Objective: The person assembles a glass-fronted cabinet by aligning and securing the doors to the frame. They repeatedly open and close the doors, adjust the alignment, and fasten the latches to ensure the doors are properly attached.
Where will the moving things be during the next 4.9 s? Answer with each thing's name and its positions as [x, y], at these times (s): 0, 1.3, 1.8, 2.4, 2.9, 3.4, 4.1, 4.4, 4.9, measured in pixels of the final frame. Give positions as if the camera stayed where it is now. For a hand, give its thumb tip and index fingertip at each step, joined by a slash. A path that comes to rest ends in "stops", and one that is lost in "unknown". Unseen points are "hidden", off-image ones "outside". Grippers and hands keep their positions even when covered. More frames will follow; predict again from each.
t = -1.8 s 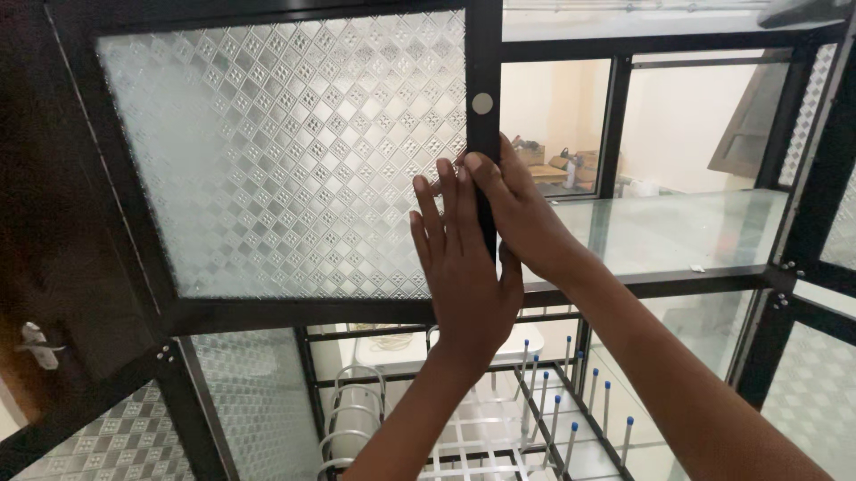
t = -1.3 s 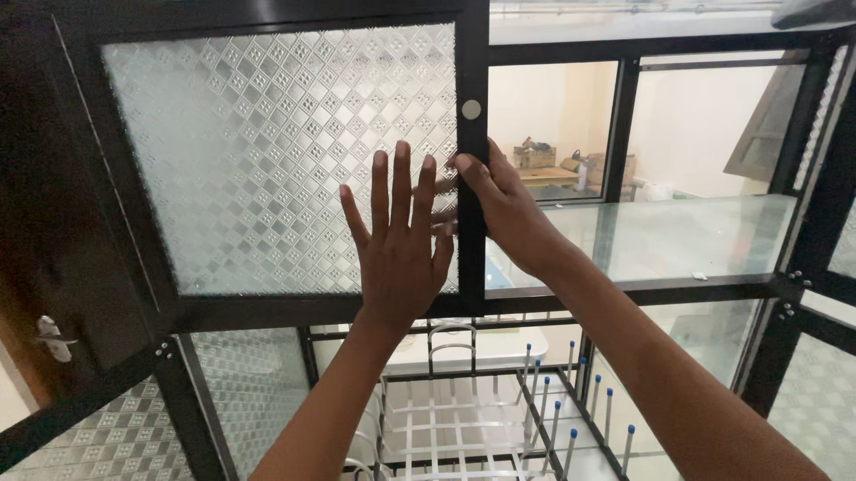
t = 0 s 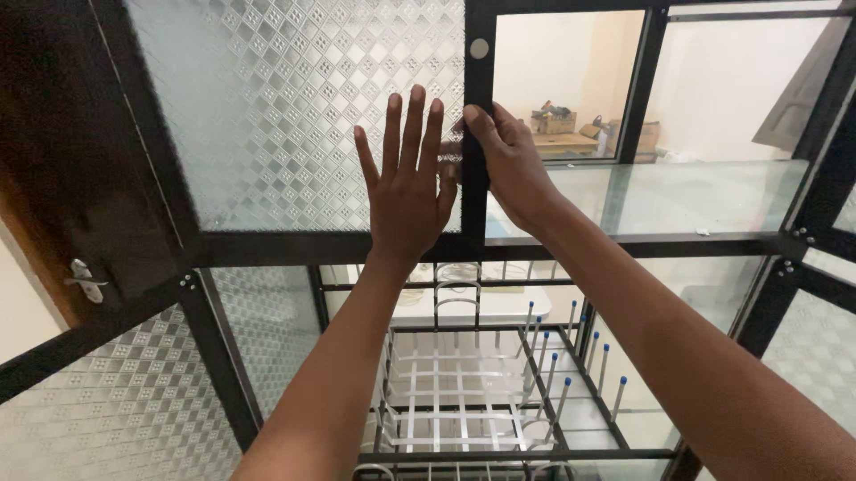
small black-framed glass door: [314, 110] [293, 105] [289, 102] [285, 103] [289, 109] [271, 111] stops
left hand: [445, 161]/[436, 102] [423, 165]/[423, 105] [434, 175]/[420, 108] [443, 186]/[422, 108] [419, 189]/[418, 106] [431, 181]/[426, 107] [522, 157]/[516, 146] [656, 175]/[643, 171] outside
right hand: [471, 105]/[454, 115] [456, 154]/[458, 135] [455, 158]/[473, 121] [447, 33]/[460, 39] [455, 146]/[458, 45] [461, 180]/[441, 106] [537, 169]/[542, 163] [737, 174]/[736, 174] outside

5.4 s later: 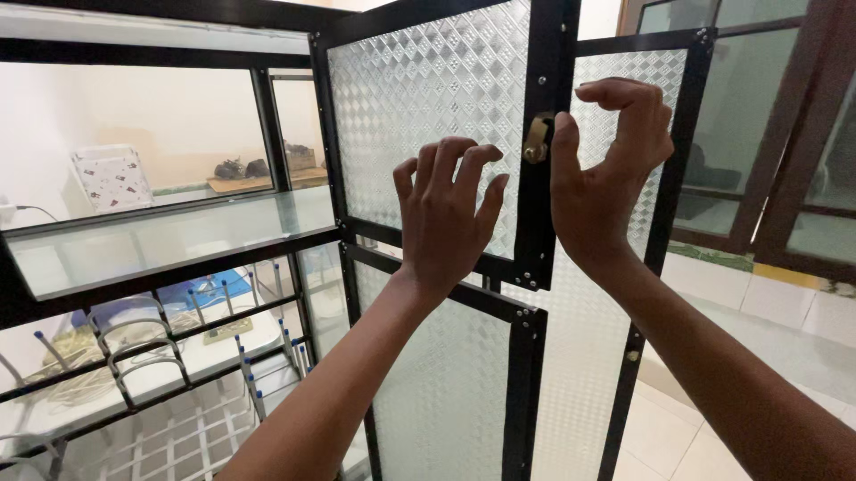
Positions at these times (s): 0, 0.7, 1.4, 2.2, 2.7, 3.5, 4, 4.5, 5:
small black-framed glass door with lock: [425, 134] [428, 135] [414, 143] [358, 143] [279, 171] [197, 156] [193, 153] [198, 151] [196, 141]
left hand: [503, 176]/[494, 156] [557, 211]/[525, 131] [533, 222]/[489, 154] [412, 263]/[354, 172] [248, 145]/[169, 66] outside outside outside outside
right hand: [563, 117]/[583, 107] [564, 145]/[533, 145] [536, 129]/[520, 156] [436, 140]/[424, 178] [246, 149]/[270, 184] [26, 201]/[40, 183] outside/[36, 206] outside/[27, 212] outside/[28, 195]

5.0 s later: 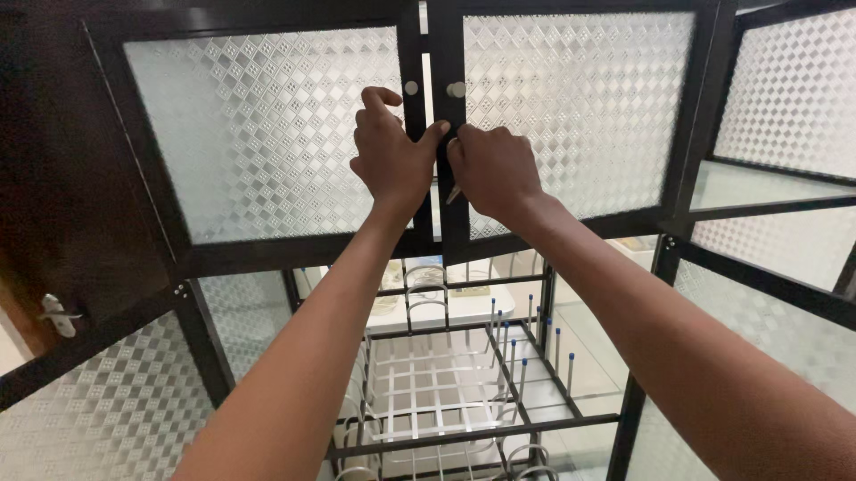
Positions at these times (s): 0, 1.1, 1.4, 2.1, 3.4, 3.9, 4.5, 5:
left hand: [446, 126]/[395, 103] [448, 124]/[408, 96] [447, 123]/[407, 97] [448, 121]/[411, 93] [439, 173]/[446, 118] [436, 164]/[444, 116] [427, 157]/[443, 118] [412, 203]/[420, 139]
right hand: [452, 143]/[468, 160] [451, 141]/[464, 158] [451, 138]/[465, 157] [454, 140]/[465, 154] [453, 142]/[472, 158] [468, 143]/[456, 116] [461, 145]/[460, 128] [447, 203]/[454, 125]

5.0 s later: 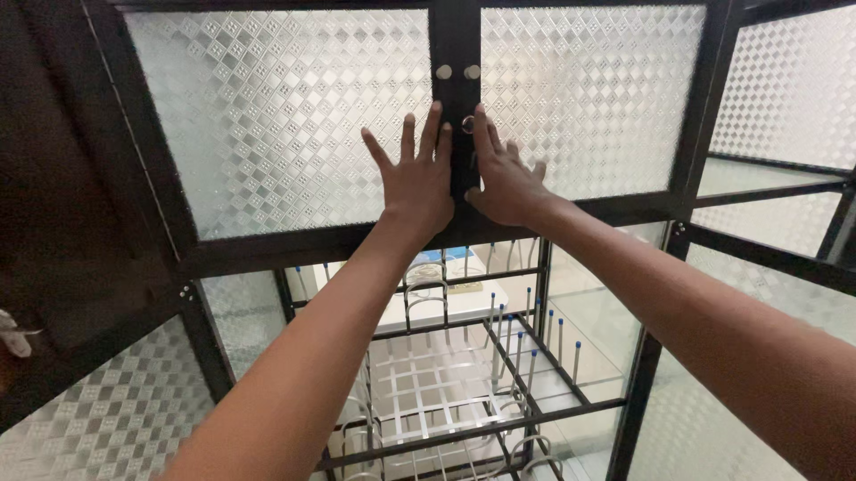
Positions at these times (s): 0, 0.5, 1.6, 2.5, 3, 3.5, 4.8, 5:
long black-framed glass door: [107, 408] [107, 408] outside outside outside outside outside outside
left hand: [437, 192]/[445, 127] [360, 263]/[369, 189] outside outside outside/[199, 394] [276, 433]/[289, 352] [427, 350]/[363, 303] [433, 338]/[423, 310]
right hand: [473, 191]/[481, 112] [389, 276]/[389, 223] outside outside outside/[152, 429] outside outside outside

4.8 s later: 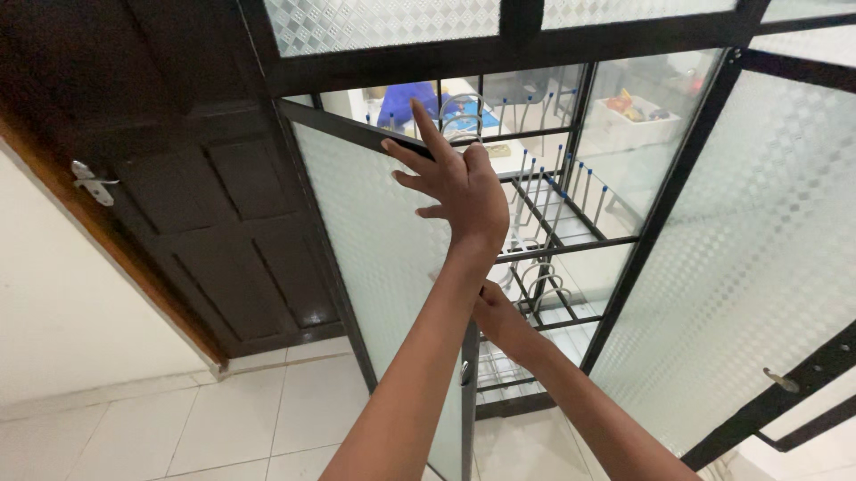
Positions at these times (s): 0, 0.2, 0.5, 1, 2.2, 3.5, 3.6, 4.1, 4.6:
long black-framed glass door: [395, 287] [390, 270] [398, 266] [407, 258] [417, 237] [413, 229] stops
left hand: [470, 145]/[414, 103] [475, 137]/[465, 115] [481, 127]/[482, 134] [494, 110]/[494, 123] [522, 104]/[504, 68] [517, 107]/[495, 53] stops
right hand: [458, 287]/[456, 304] [462, 278]/[463, 299] [460, 274]/[469, 296] [474, 247]/[492, 272] [494, 201]/[506, 207] [486, 176]/[504, 179] stops

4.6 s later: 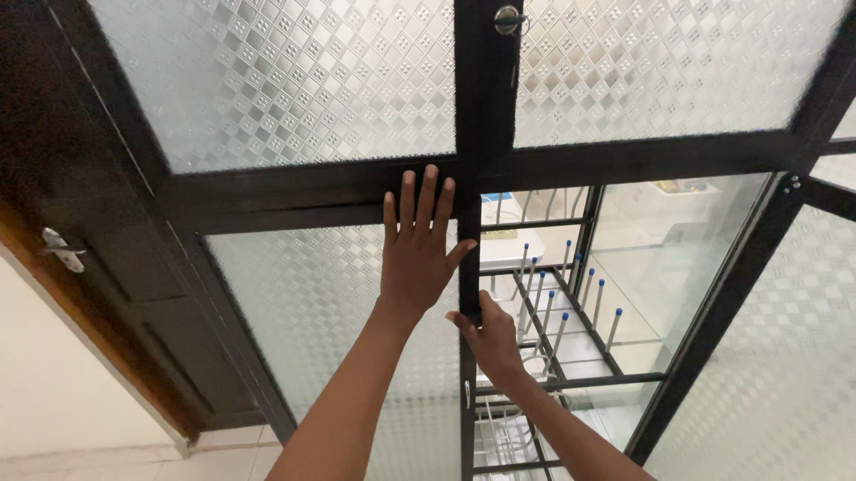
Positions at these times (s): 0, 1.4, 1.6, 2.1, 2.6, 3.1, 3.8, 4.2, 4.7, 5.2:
long black-framed glass door: [358, 363] [345, 376] stops
long black-framed glass door with lock: [778, 361] [778, 361] [778, 361] [778, 361] outside outside outside outside outside outside
left hand: [479, 242]/[447, 181] [491, 228]/[459, 175] [510, 239]/[509, 207] [646, 275]/[630, 292] outside outside outside outside outside [696, 303]/[669, 293]
right hand: [447, 314]/[468, 316] [539, 233]/[546, 251] [561, 235]/[578, 257] [727, 282]/[742, 304] outside outside outside outside [853, 268]/[825, 288] [725, 292]/[713, 258]

